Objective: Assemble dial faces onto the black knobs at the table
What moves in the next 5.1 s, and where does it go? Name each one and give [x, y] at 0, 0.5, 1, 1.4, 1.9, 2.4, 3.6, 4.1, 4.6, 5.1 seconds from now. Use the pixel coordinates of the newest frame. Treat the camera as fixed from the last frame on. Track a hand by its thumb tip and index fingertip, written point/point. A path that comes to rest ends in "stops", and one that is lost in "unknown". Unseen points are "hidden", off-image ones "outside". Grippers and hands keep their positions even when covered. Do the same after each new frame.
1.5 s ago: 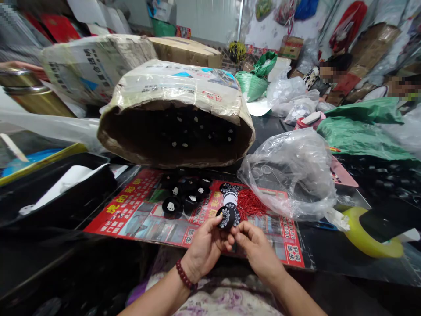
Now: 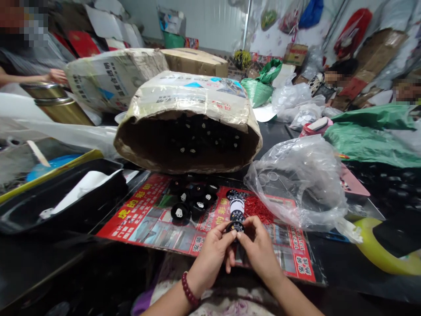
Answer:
black round knob: [237, 228] [235, 231] [234, 232] [233, 233] [231, 238] [231, 245] hidden hidden hidden hidden
black round knob: [212, 189] [212, 189] [212, 189] [212, 189] [212, 189] [212, 189] [212, 189] [217, 187] [216, 227] [216, 227]
black numbered dial face: [237, 227] [235, 231] [235, 232] [235, 233] [231, 237] [231, 243] hidden hidden hidden hidden
small red pointer needle: [237, 227] [234, 229] [234, 230] [234, 232] [231, 237] [232, 243] hidden hidden hidden hidden
right hand: [239, 233]/[241, 228] [249, 213]/[244, 218] [265, 173]/[263, 177] [274, 248]/[262, 242] [239, 246]/[232, 228] [236, 247]/[234, 234] [238, 228]/[240, 222] [241, 225]/[241, 220] [243, 224]/[240, 221] outside

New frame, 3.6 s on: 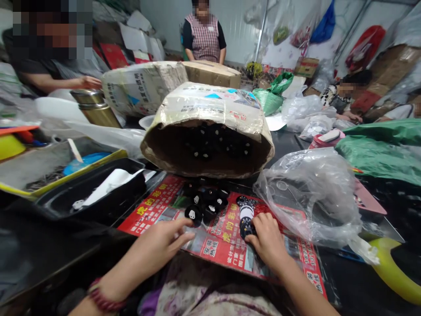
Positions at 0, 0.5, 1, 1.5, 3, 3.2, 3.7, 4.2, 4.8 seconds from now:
black round knob: [223, 194] [229, 192] [229, 232] [229, 231] [225, 236] [229, 238] [234, 234] [244, 234] [246, 235]
black numbered dial face: [247, 227] [247, 227] [248, 227] hidden [226, 235] [230, 237] [234, 233] [244, 233] [246, 234]
small red pointer needle: hidden hidden hidden hidden hidden hidden [268, 235] [253, 247] [246, 237]
left hand: [194, 233]/[195, 228] [232, 194]/[234, 183] [216, 233]/[212, 224] [227, 225]/[226, 230] [230, 238]/[225, 232] [229, 235]/[228, 231] [235, 230]/[235, 229] [242, 231]/[246, 231] [248, 242]/[245, 228]
right hand: [249, 235]/[251, 229] [251, 233]/[252, 227] [254, 231]/[251, 228] outside [269, 237]/[266, 243] [266, 236]/[263, 240] [272, 234]/[270, 239] [253, 248]/[255, 252] [253, 240]/[250, 244]

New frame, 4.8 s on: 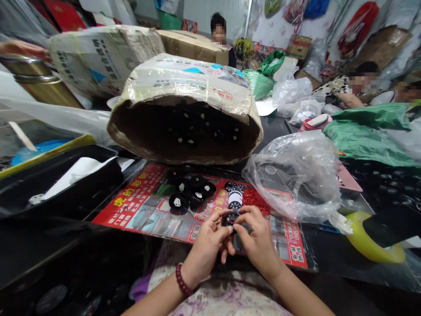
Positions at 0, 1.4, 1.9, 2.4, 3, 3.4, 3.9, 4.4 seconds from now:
black round knob: [232, 219] [228, 220] [227, 222] [226, 224] [231, 226] [232, 232] [211, 243] hidden
black numbered dial face: [233, 218] [228, 219] [228, 221] [227, 223] [231, 225] [232, 229] hidden hidden
clear round dial cover: hidden hidden hidden [275, 180] [232, 224] [232, 229] hidden hidden
right hand: [240, 223]/[236, 226] [237, 223]/[231, 222] [269, 178]/[266, 181] [277, 177]/[275, 179] [238, 223]/[232, 215] [238, 229]/[233, 225] [247, 232]/[241, 222] [236, 214]/[235, 210]

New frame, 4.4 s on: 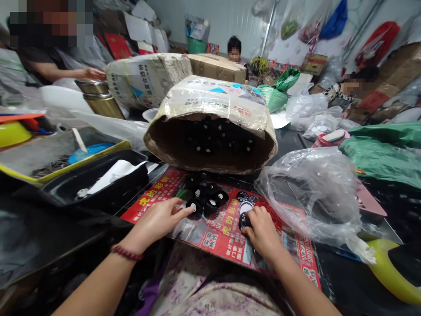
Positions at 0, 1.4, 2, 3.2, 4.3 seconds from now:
black round knob: [194, 209] [233, 233] [237, 241] [230, 224] [237, 228]
black numbered dial face: [245, 222] [235, 230] [239, 237] [230, 222] [238, 227]
left hand: [195, 207]/[187, 206] [235, 235]/[235, 226] [238, 247]/[240, 237] [231, 221]/[232, 223] [241, 229]/[241, 221]
right hand: [247, 225]/[246, 221] [238, 232]/[240, 235] [238, 237]/[241, 238] [241, 237]/[242, 242] [239, 232]/[246, 218]

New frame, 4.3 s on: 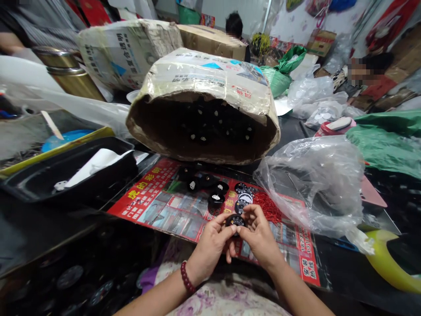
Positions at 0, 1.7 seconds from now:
black numbered dial face: [237, 222] [228, 223]
small red pointer needle: [237, 225] [227, 221]
right hand: [238, 227]/[244, 212] [292, 199]/[286, 199]

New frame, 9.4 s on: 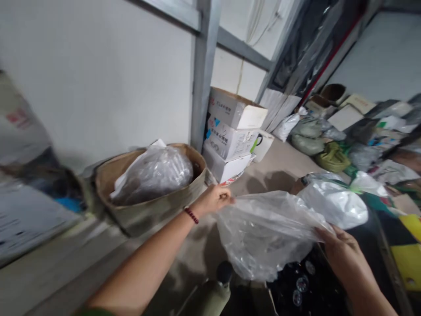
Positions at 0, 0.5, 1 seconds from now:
large clear plastic bag: [266, 233] [261, 235] [255, 238]

